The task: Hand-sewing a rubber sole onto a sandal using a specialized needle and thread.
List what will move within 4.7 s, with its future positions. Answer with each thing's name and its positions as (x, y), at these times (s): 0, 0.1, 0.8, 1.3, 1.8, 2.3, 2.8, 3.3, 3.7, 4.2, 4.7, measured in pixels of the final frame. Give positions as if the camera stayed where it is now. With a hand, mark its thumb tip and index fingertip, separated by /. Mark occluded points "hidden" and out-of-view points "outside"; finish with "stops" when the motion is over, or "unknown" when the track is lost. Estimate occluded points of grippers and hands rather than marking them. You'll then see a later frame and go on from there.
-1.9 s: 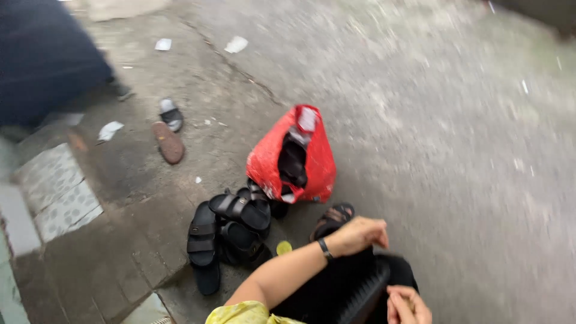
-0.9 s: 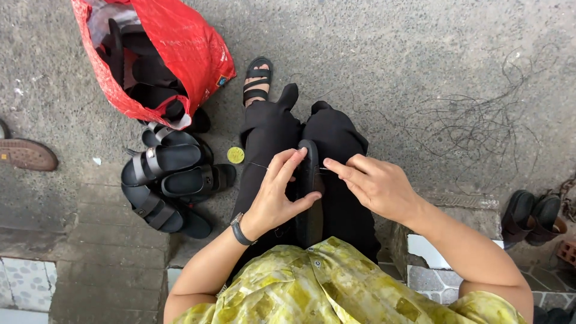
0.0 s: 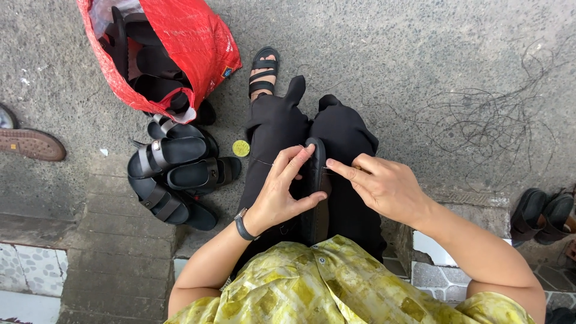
wooden-handled sewing awl: (338, 169) (338, 170) (340, 172) (326, 170) (328, 173) (340, 190) (347, 181) (362, 183) (369, 185) (348, 172) (355, 165)
black sewing thread: (265, 163) (264, 163) hidden hidden (299, 174) (263, 174) (262, 175) (340, 174) (324, 170) (305, 164) hidden
left hand: (324, 195)/(312, 146) (324, 196)/(312, 146) (320, 187)/(315, 142) (317, 191)/(305, 152) (312, 188)/(308, 169) (324, 181)/(325, 189) (326, 188)/(315, 200) (324, 192)/(303, 167) (278, 151)/(302, 163) (281, 153)/(277, 162) (316, 181)/(311, 151)
right hand: (355, 174)/(326, 161) (355, 176)/(327, 163) (360, 178)/(333, 162) (337, 176)/(319, 161) (335, 181)/(328, 166) (357, 194)/(334, 190) (353, 185)/(344, 178) (359, 191)/(355, 163) (350, 181)/(343, 179) (341, 178)/(336, 157) (360, 167)/(330, 158)

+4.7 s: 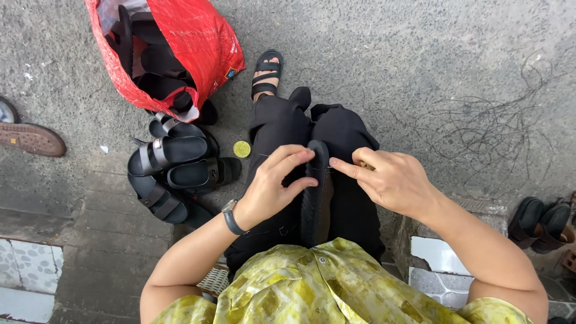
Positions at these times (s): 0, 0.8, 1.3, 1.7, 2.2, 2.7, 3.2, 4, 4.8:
wooden-handled sewing awl: (356, 167) (326, 170) (328, 172) (337, 178) (349, 186) (362, 195) (366, 198) (359, 177) (341, 176)
black sewing thread: hidden hidden (300, 175) (346, 168) (341, 175) (339, 177) hidden hidden hidden
left hand: (317, 181)/(313, 151) (317, 180)/(312, 157) (311, 178)/(304, 165) (327, 178)/(337, 152) (328, 189)/(319, 197) (321, 179)/(314, 193) (313, 143)/(335, 156) (305, 167)/(318, 146) (323, 184)/(320, 157)
right hand: (360, 168)/(331, 159) (339, 169)/(326, 164) (335, 176)/(324, 164) (406, 171)/(367, 170) (407, 182)/(395, 170) (352, 188)/(346, 193) (356, 188)/(346, 187) (360, 180)/(338, 168) (356, 177)/(333, 165)

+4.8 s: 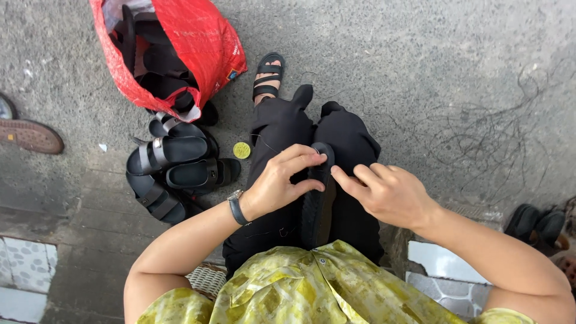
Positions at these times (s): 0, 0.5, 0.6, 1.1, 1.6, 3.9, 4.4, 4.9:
black rubber-soled sandal: (318, 195) (311, 194) (309, 195) (312, 199) (316, 199) (279, 319) stops
wooden-handled sewing awl: (344, 177) (332, 173) (332, 173) (341, 177) (348, 202) hidden hidden hidden
black sewing thread: hidden hidden hidden (301, 184) (348, 179) hidden hidden hidden
left hand: (326, 185)/(324, 157) (315, 181)/(300, 174) (310, 189)/(297, 186) (316, 188)/(314, 175) (328, 195)/(323, 176) (307, 203)/(308, 167) (339, 162)/(342, 150) (336, 182)/(336, 181)
right hand: (358, 178)/(336, 167) (341, 177)/(327, 163) (342, 177)/(328, 163) (357, 181)/(336, 171) (349, 206)/(338, 203) unknown

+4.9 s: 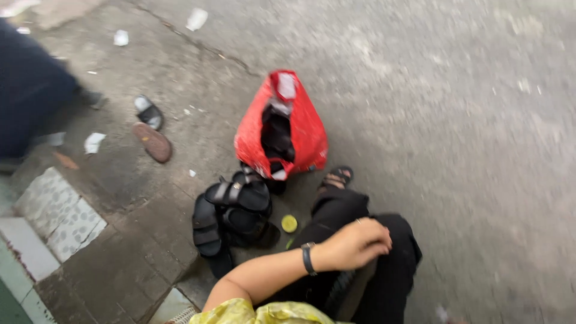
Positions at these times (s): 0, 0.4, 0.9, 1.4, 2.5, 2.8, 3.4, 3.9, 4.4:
black rubber-soled sandal: (347, 286) (384, 251) (375, 256) (363, 261) (350, 261) (352, 266) (350, 311) (357, 300) (337, 294)
wooden-handled sewing awl: hidden hidden hidden (392, 258) (398, 255) (391, 280) outside outside outside
red thread snips: hidden (409, 267) (398, 251) (388, 239) (384, 235) (387, 275) outside outside outside
black sewing thread: hidden (345, 218) (364, 227) (360, 238) (336, 201) (328, 226) (308, 284) hidden hidden
left hand: (388, 248)/(388, 249) (392, 239)/(393, 238) (384, 228)/(385, 229) (364, 242)/(360, 240) (344, 229)/(345, 205) (359, 284)/(352, 250) outside/(336, 274) (333, 305)/(342, 261) (333, 296)/(343, 256)
right hand: (469, 313)/(472, 297) (400, 273)/(410, 256) (390, 255)/(393, 243) (392, 245)/(392, 232) (383, 241)/(386, 224) (373, 274)/(379, 264) (345, 316)/(356, 293) outside outside/(354, 321)

